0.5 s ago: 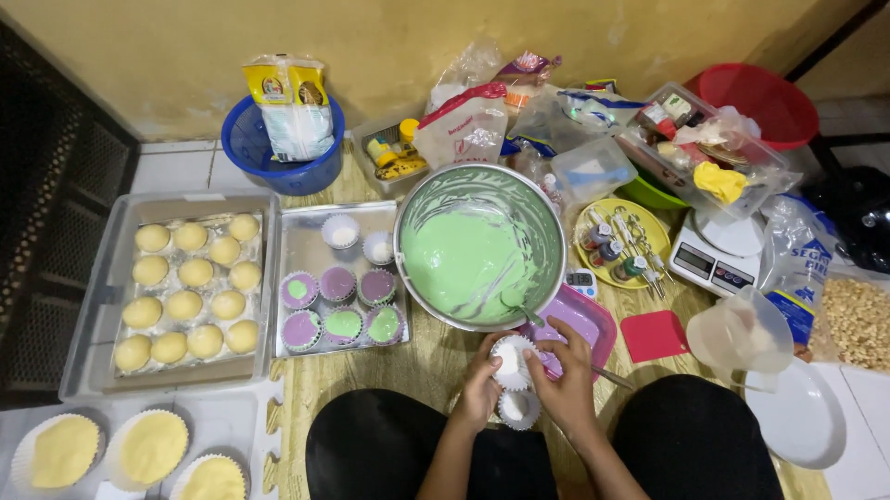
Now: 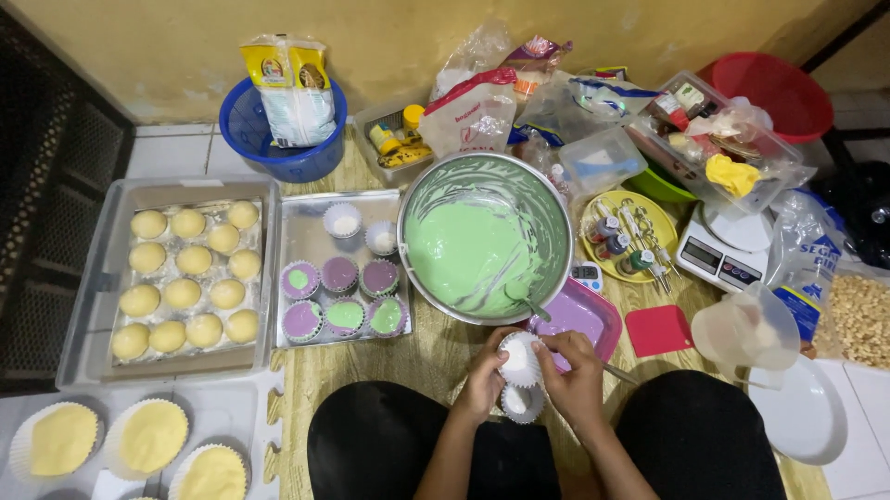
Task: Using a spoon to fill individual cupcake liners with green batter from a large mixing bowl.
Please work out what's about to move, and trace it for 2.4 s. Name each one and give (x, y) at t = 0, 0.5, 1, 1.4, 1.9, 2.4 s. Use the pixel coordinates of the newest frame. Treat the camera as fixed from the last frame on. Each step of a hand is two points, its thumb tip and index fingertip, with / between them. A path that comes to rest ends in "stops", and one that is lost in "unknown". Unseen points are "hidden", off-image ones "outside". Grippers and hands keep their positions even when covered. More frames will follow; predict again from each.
white paper cupcake liner: (520, 358) (524, 372) (521, 377) (519, 365) (512, 353) (507, 348)
left hand: (505, 357)/(522, 331) (513, 362)/(531, 344) (516, 363)/(536, 347) (506, 356)/(525, 341) (494, 351)/(507, 324) (489, 353)/(504, 316)
right hand: (539, 349)/(539, 343) (528, 361)/(528, 339) (525, 364)/(525, 342) (535, 352)/(534, 336) (536, 351)/(533, 339) (528, 360)/(530, 343)

